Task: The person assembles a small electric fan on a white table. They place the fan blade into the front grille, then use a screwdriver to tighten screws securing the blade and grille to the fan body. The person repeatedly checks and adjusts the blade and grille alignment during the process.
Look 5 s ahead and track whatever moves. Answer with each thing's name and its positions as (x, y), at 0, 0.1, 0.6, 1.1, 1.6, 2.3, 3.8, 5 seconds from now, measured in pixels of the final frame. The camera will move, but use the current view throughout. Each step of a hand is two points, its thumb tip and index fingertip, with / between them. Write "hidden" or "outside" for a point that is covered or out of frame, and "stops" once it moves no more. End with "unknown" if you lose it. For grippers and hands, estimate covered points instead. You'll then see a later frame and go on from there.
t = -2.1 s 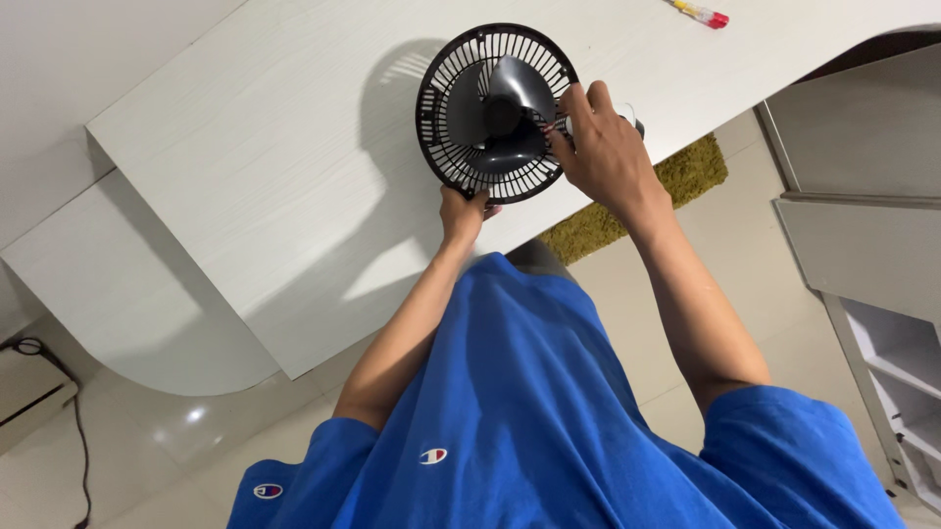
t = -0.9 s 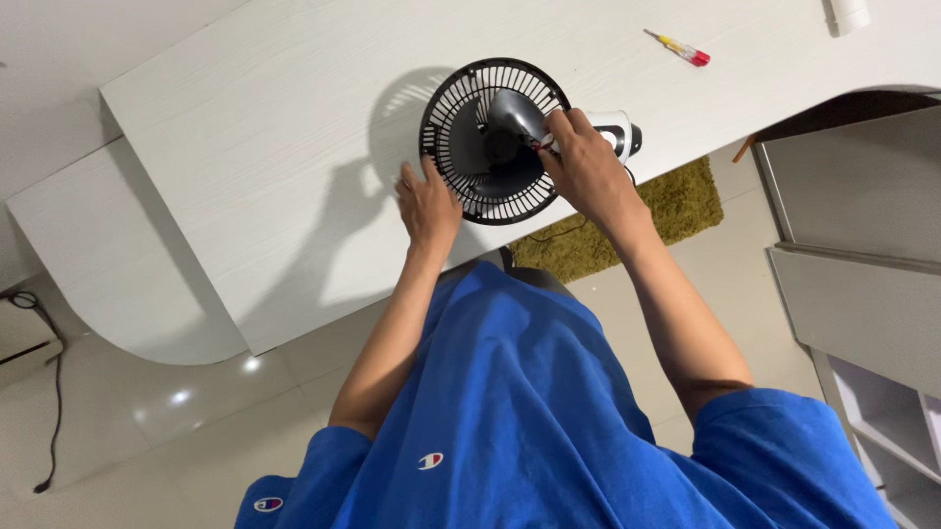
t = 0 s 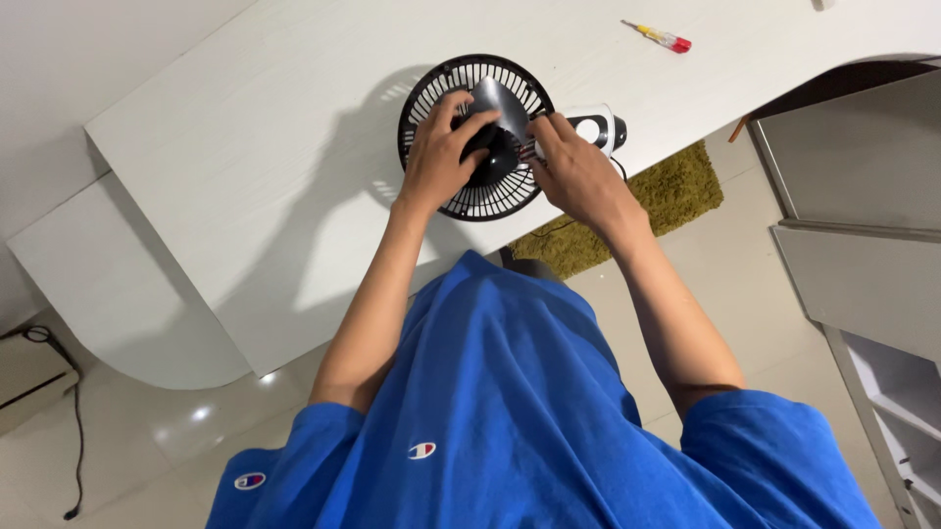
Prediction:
right hand: (527, 162)/(532, 133) (526, 161)/(543, 135) (540, 170)/(540, 144) (536, 159)/(538, 127) (535, 155)/(540, 126) (523, 157)/(520, 127) (523, 151)/(522, 126) (533, 155)/(511, 120)

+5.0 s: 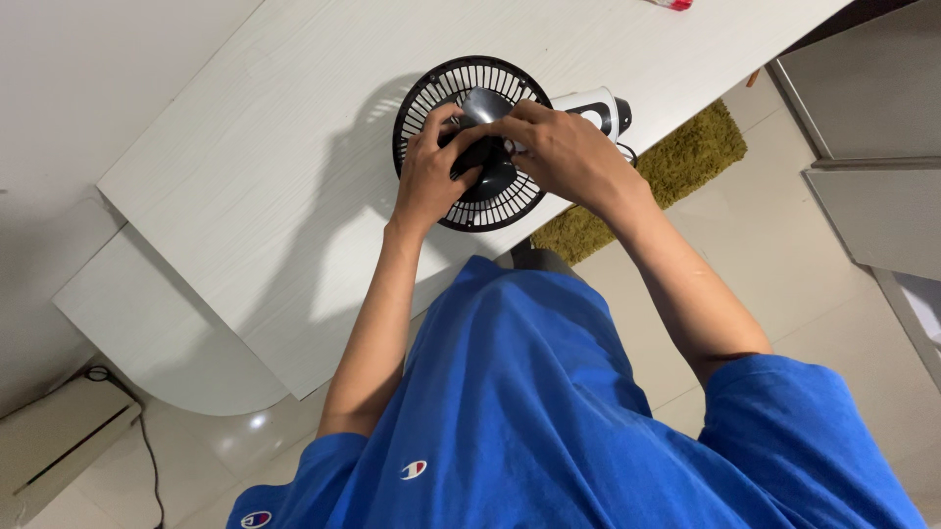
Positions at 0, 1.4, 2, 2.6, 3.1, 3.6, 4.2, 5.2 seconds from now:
right hand: (521, 160)/(493, 128) (514, 159)/(506, 121) (514, 156)/(514, 120) stops

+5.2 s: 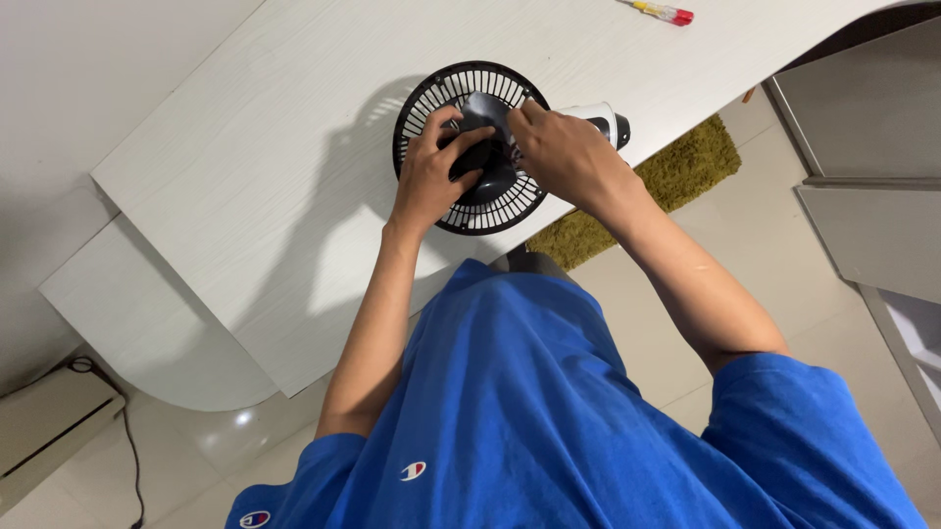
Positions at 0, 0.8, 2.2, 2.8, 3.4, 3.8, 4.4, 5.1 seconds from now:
red and white striped screwdriver: (518, 153) (511, 151) (509, 153) (511, 160) (511, 152) (508, 154) (548, 160) (619, 208)
left hand: (481, 179)/(490, 135) (479, 179)/(488, 136) (477, 178)/(486, 134) (476, 180)/(484, 135) (480, 180)/(487, 137) (478, 179)/(484, 135) (473, 169)/(478, 126) (467, 156)/(472, 119)
right hand: (522, 148)/(522, 123) (509, 166)/(520, 139) (511, 165)/(526, 138) (523, 148)/(505, 122) (518, 155)/(514, 132) (517, 142)/(514, 128) (541, 173)/(576, 153) (664, 218)/(657, 221)

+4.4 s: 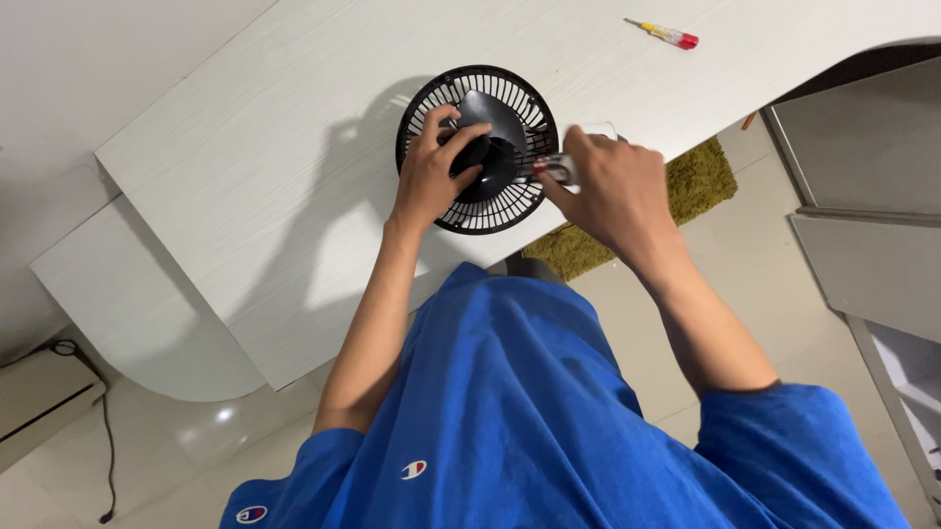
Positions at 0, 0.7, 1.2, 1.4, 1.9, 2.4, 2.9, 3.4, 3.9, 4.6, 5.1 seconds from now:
small fan with black grille and white base: (478, 148) (474, 146) (467, 154) (510, 138) stops
red and white striped screwdriver: (553, 168) (618, 220) (579, 220) (589, 200) (692, 126) (781, 30) (778, 18) (784, 14) (786, 15) (588, 139) (574, 145)
small metal screw: hidden hidden hidden hidden hidden hidden outside hidden hidden (503, 46) (485, 55)
left hand: (478, 173)/(486, 131) (472, 160)/(481, 124) (514, 179)/(520, 150) (539, 198)/(546, 169) (641, 153)/(656, 122) (735, 7)/outside outside outside outside (493, 30)/(505, 38) (479, 50)/(486, 62)
right hand: (545, 180)/(581, 162) (661, 233)/(654, 235) (579, 259)/(580, 223) (580, 237)/(589, 205) (668, 166)/(695, 134) (768, 69)/(792, 36) (774, 53)/(791, 15) (779, 48)/(796, 13) (773, 31)/(776, 26) (585, 160)/(589, 131) (570, 164)/(574, 136)

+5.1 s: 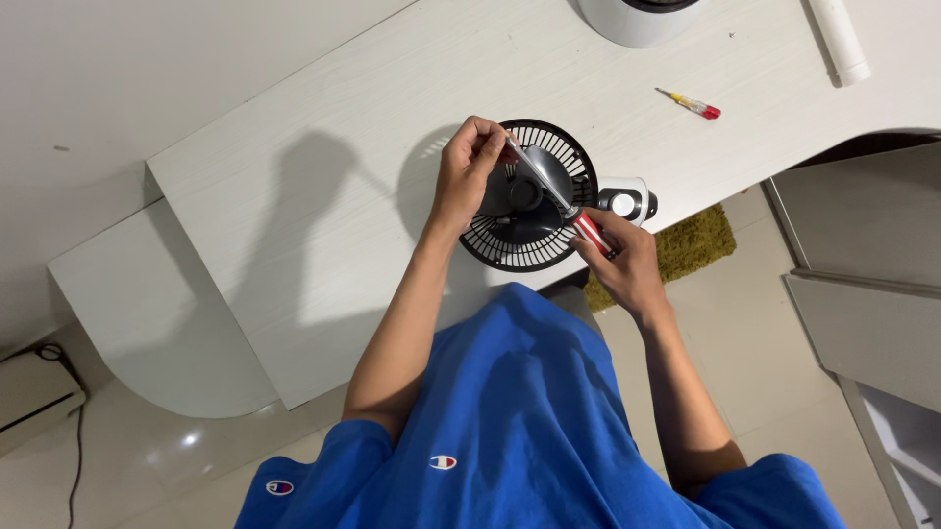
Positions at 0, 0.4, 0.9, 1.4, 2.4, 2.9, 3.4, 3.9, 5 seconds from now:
small fan with black grille and white base: (523, 195) (523, 195) (523, 195) (523, 195) (521, 191) (501, 190) (465, 191) (466, 193) (479, 195)
red and white striped screwdriver: (581, 222) (592, 228) (583, 244) (599, 247) (608, 243) (603, 242) (583, 232) (548, 227) (542, 168)
small metal screw: (507, 137) (510, 155) (515, 164) (542, 163) (557, 159) (546, 156) (531, 140) (514, 137) (488, 82)
left hand: (502, 132)/(507, 142) (507, 146)/(509, 156) (516, 157)/(519, 164) (504, 166)/(511, 143) (526, 210)/(528, 176) (508, 202)/(502, 170) (472, 203)/(464, 172) (477, 208)/(470, 177) (497, 213)/(473, 169)
right hand: (576, 239)/(581, 213) (588, 243)/(592, 219) (578, 259)/(579, 239) (592, 265)/(596, 242) (598, 261)/(604, 239) (595, 261)/(600, 238) (575, 248)/(580, 229) (538, 239)/(545, 215) (535, 182)/(537, 157)

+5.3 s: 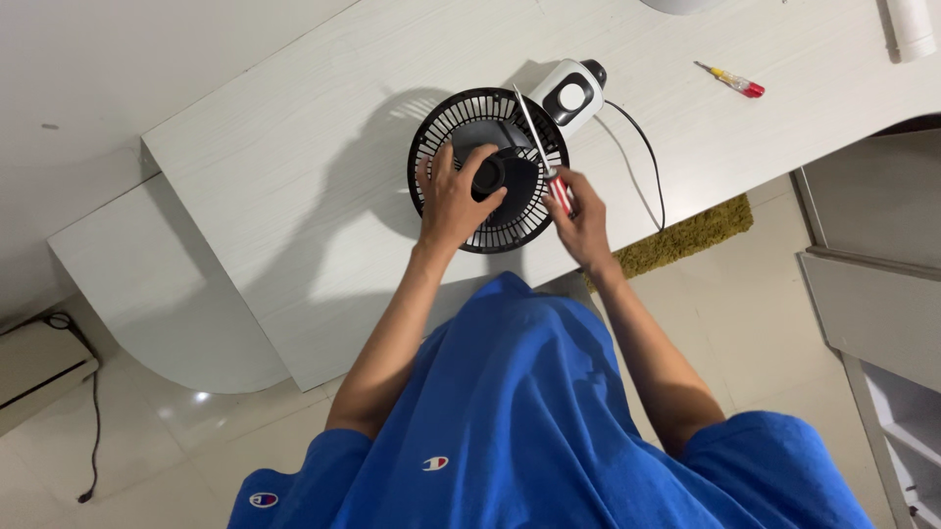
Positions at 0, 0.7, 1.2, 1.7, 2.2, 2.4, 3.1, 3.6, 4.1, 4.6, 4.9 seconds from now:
small fan with black grille and white base: (490, 168) (493, 166) (499, 166) (499, 161) (496, 156) (497, 155) (505, 161) (516, 169) stops
red and white striped screwdriver: (556, 185) (560, 177) (566, 154) (599, 216) (592, 274) (584, 277) (570, 258) (564, 248) (562, 241) stops
small metal screw: (516, 88) (533, 75) (520, 55) hidden hidden hidden hidden hidden hidden hidden hidden
left hand: (505, 190)/(493, 144) (511, 186)/(495, 144) (524, 183)/(497, 141) (511, 176)/(502, 136) (510, 166)/(490, 134) (511, 164)/(488, 135) (524, 170)/(497, 141) (527, 175)/(500, 145) (528, 178)/(498, 142) (528, 175)/(498, 140) (525, 174)/(526, 141)
right hand: (545, 196)/(551, 171) (550, 188)/(559, 170) (557, 166)/(566, 142) (589, 228)/(600, 204) (590, 290)/(594, 268) (584, 293)/(588, 269) (573, 273)/(575, 259) (570, 265)/(574, 255) (575, 255)/(569, 244) (571, 247)/(569, 242) (566, 241)/(568, 241)

